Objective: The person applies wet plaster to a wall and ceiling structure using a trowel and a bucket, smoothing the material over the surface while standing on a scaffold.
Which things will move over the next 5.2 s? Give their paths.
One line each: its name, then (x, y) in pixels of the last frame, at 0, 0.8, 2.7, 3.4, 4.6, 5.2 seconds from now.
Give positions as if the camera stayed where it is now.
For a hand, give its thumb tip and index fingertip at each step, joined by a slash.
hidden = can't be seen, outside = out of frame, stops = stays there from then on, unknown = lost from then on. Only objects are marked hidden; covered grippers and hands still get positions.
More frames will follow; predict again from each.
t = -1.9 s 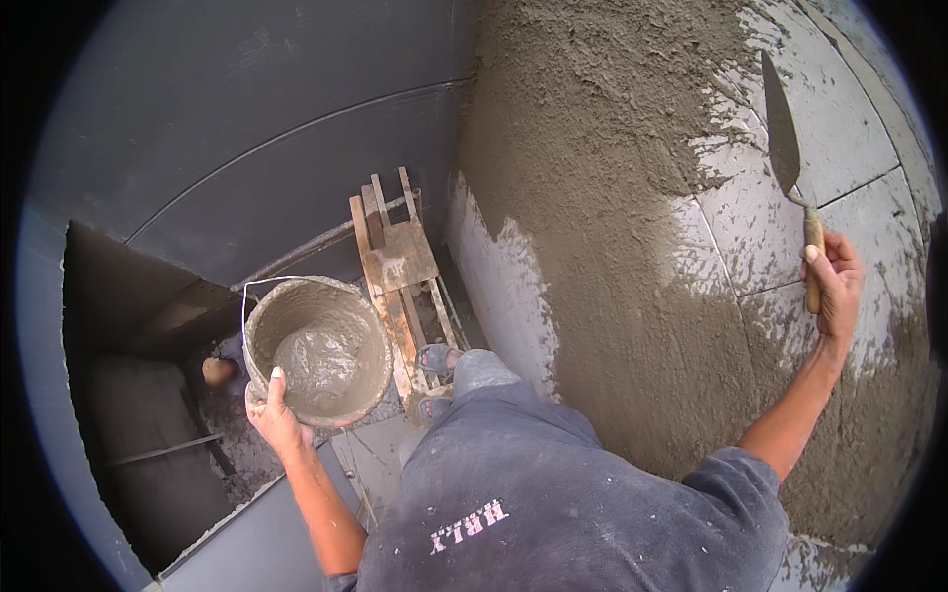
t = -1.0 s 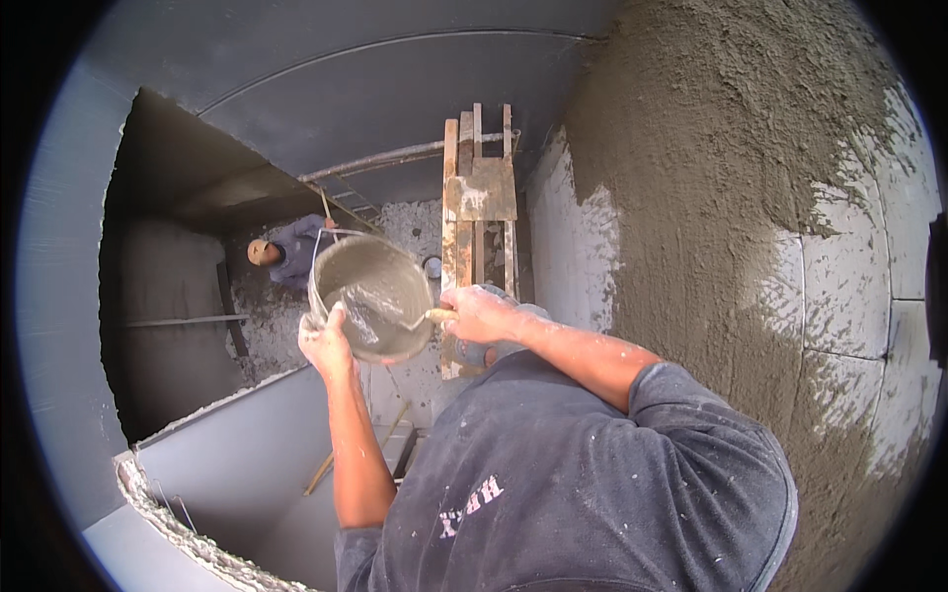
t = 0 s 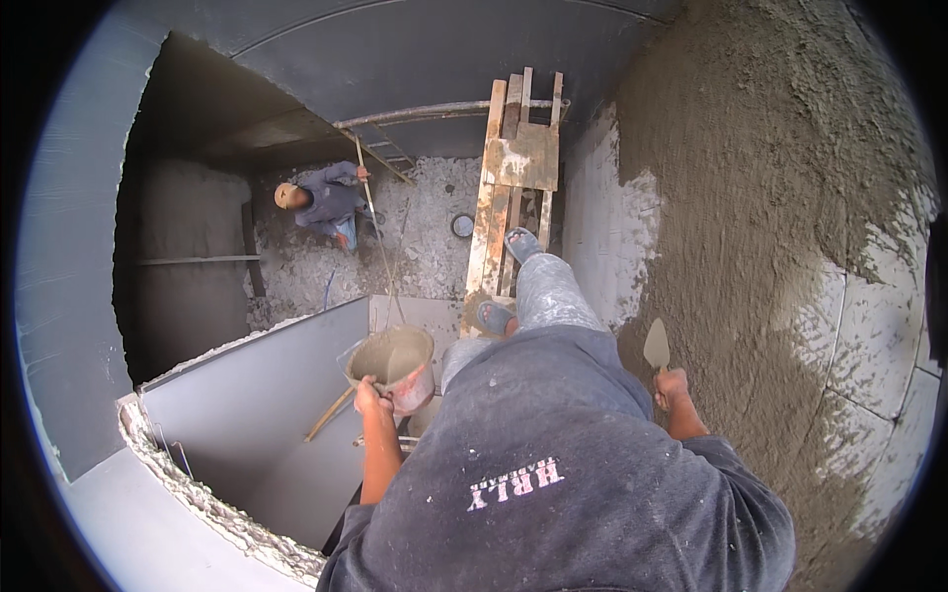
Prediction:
pointed trowel with wooden handle: (658, 355) (692, 132) (664, 72) hidden (669, 101) (697, 119)
mortar-coated reddish bucket with wire handle: (393, 369) (388, 151) (687, 86) (668, 56) (718, 94) (702, 122)
left hand: (372, 375)/(368, 378) (357, 159)/(354, 160) (711, 74)/(707, 77) (688, 39)/(689, 43) (739, 116)/(742, 124) (731, 104)/(728, 110)
right hand: (658, 378)/(658, 381) (697, 165)/(707, 170) (640, 61)/(634, 54) (912, 165)/(912, 187) (656, 96)/(642, 97) (672, 104)/(666, 93)

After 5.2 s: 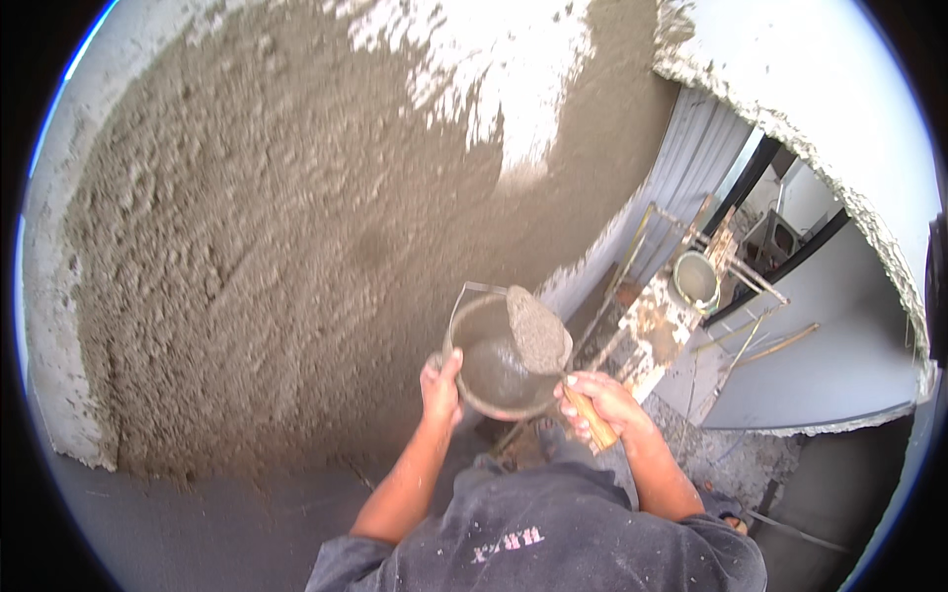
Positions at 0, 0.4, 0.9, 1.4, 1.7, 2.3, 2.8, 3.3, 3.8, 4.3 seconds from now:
pointed trowel with wooden handle: (552, 355) (743, 164) (435, 159) (486, 378) (496, 415) (557, 262) (640, 31) (472, 422) (528, 337) (508, 408)
mortar-coated reddish bucket with wire handle: (507, 357) (456, 412) (424, 436) (474, 396) (489, 377) (479, 402) (436, 432) (437, 436) (491, 371) (504, 364)
left hand: (457, 353)/(458, 351) (407, 416)/(406, 409) (381, 447)/(380, 441) (452, 375)/(450, 364) (471, 350)/(467, 343) (429, 404)/(426, 399) (394, 439)/(391, 436) (393, 431)/(395, 433) (479, 344)/(479, 328) (517, 327)/(505, 328)
right hand: (571, 378)/(561, 392) (703, 187)/(698, 179) (440, 223)/(449, 214) (518, 405)/(520, 399) (510, 422)/(509, 435) (568, 323)/(547, 314) (560, 32)/(569, 36) (496, 447)/(502, 440) (549, 393)/(554, 387) (528, 412)/(523, 431)

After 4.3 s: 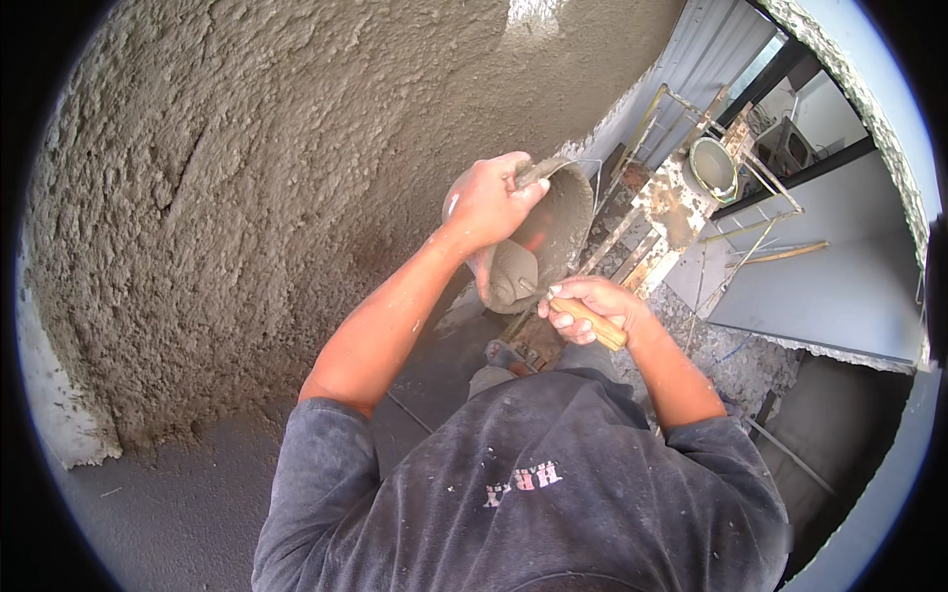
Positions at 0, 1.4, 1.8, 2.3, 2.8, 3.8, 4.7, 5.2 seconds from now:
pointed trowel with wooden handle: (530, 287) (239, 116) (501, 296) (519, 240) (565, 250) (559, 241) outside (507, 291)
mortar-coated reddish bucket with wire handle: (526, 234) (441, 321) (462, 309) (513, 262) (558, 236) (539, 215) (453, 325) (456, 318)
left hand: (539, 189)/(524, 192) (398, 327)/(399, 323) (409, 312)/(411, 310) (475, 233)/(472, 235) (527, 205)/(519, 207) (477, 189)/(476, 195) (424, 320)/(418, 326) (425, 319)/(419, 319)
right hand: (555, 291)/(549, 313) (300, 193)/(320, 181) (529, 331)/(536, 318) (551, 292)/(555, 284) (570, 300)/(572, 298) (586, 292)/(570, 302) outside (529, 357)/(539, 337)

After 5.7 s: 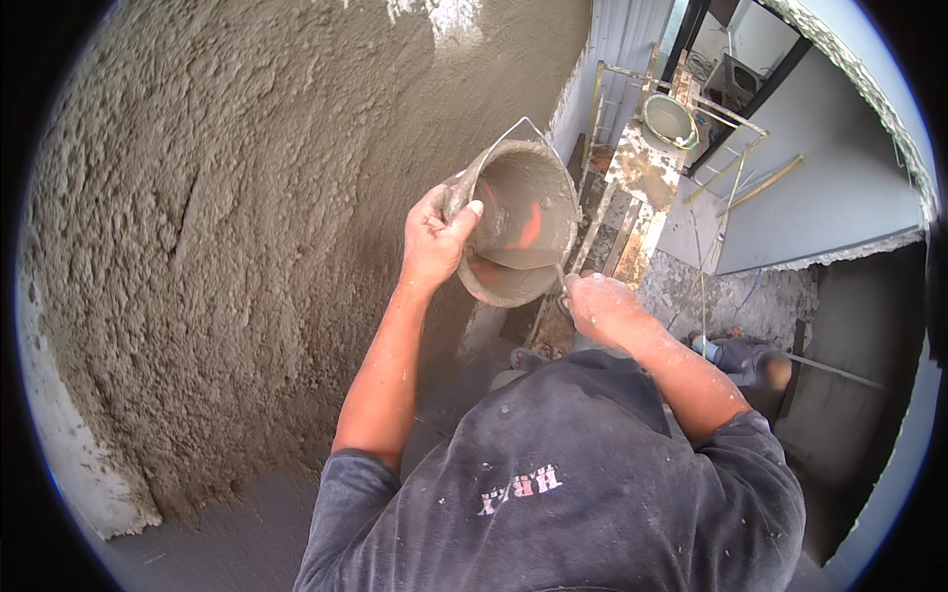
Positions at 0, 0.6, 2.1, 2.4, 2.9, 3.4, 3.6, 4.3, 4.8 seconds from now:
pointed trowel with wooden handle: (533, 262) (536, 181) (660, 20) (712, 58) (437, 178) (542, 166) (575, 154) (657, 231) (710, 309)
mortar-coated reddish bucket with wire handle: (512, 223) (509, 202) (467, 284) (435, 340) (450, 333) (523, 303) (540, 283) (708, 213) (742, 231)
left hand: (480, 207)/(472, 208) (497, 175)/(495, 156) (428, 312)/(426, 320) (411, 382)/(411, 386) (418, 362)/(417, 363) (473, 285)/(465, 290) (494, 258)/(487, 265) (455, 156)/(439, 142) (436, 162)/(421, 133)
right hand: (576, 287)/(576, 275) (561, 237)/(566, 231) (670, 75)/(647, 63) (638, 64)/(646, 65) (447, 244)/(453, 225) (539, 230)/(548, 216) (568, 221)/(579, 208) (631, 262)/(642, 258) (678, 304)/(685, 306)

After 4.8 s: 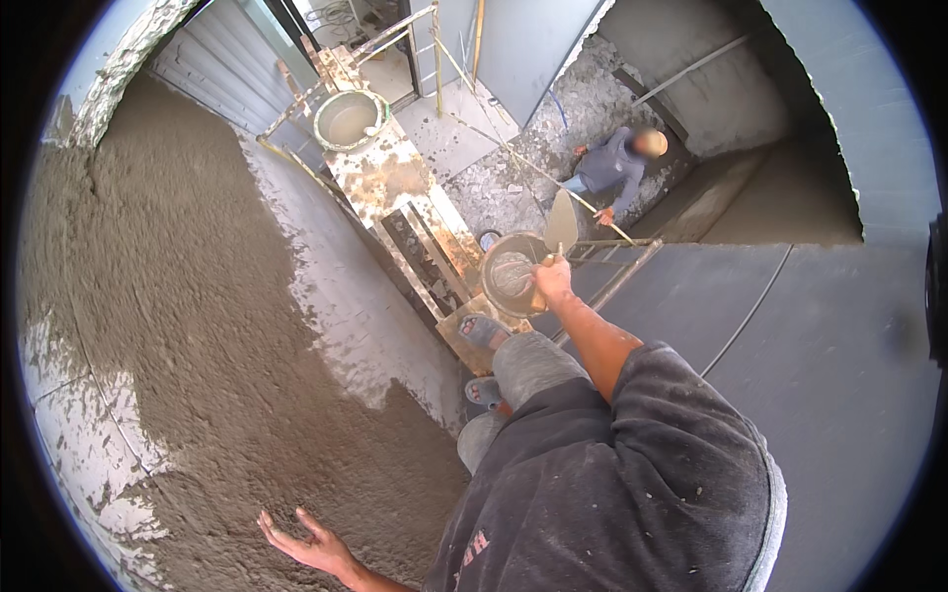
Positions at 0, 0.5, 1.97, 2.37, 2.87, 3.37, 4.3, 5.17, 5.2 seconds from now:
pointed trowel with wooden handle: (560, 234) (587, 264) (596, 248) (583, 228) (462, 272) (391, 255) (337, 211) (329, 223) (329, 223)
mortar-coated reddish bucket with wire handle: (518, 275) (533, 298) (546, 238) (485, 225) stops
left hand: (294, 513)/(264, 514) (267, 506)/(240, 503) (424, 510)/(407, 505) (387, 487)/(362, 479) (408, 425)/(389, 415) (412, 350)/(396, 344) (366, 288)/(351, 282) (358, 295)/(344, 290) (358, 295)/(344, 290)
right hand: (532, 268)/(539, 258) (563, 283)/(560, 283) (577, 252)/(577, 252) (567, 257)/(570, 255) (481, 307)/(486, 293) (407, 286)/(412, 278) (364, 239)/(361, 218) (355, 247)/(351, 239) (354, 246)/(351, 238)

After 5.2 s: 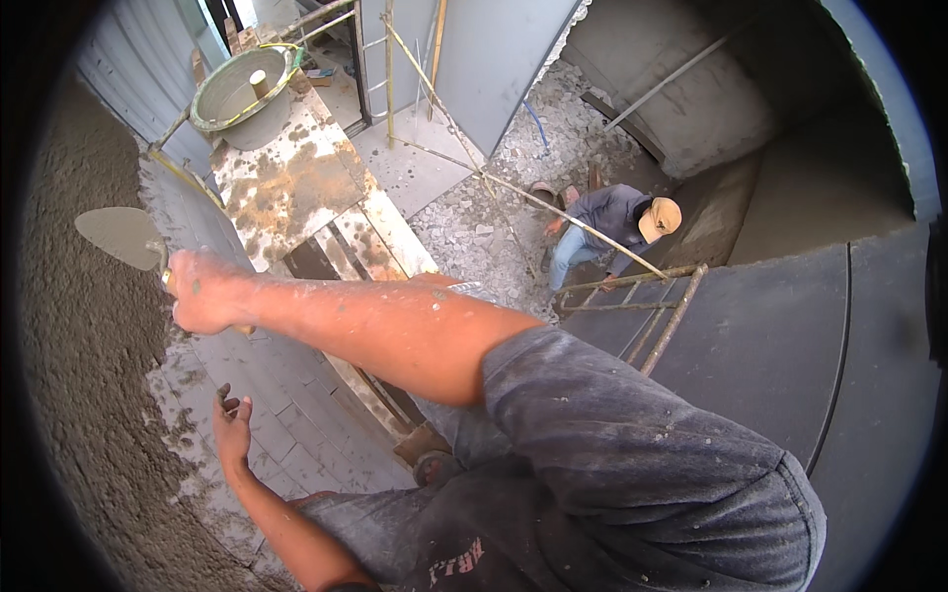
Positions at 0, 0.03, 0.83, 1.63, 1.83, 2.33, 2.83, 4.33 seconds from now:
pointed trowel with wooden handle: (136, 244) (137, 244) (135, 255) (131, 257) (133, 243) (211, 200) (140, 168) (477, 212)
left hand: (244, 399)/(226, 387) (244, 398)/(226, 386) (245, 403)/(225, 390) (253, 415)/(230, 401) (255, 416)/(231, 402) (253, 413)/(227, 402) (232, 413)/(207, 405) (238, 485)/(215, 476)
right hand: (190, 304)/(189, 286) (189, 303)/(189, 283) (191, 310)/(190, 286) (188, 308)/(185, 289) (182, 307)/(183, 273) (169, 213)/(182, 195) (173, 237)/(186, 221) (526, 233)/(523, 220)

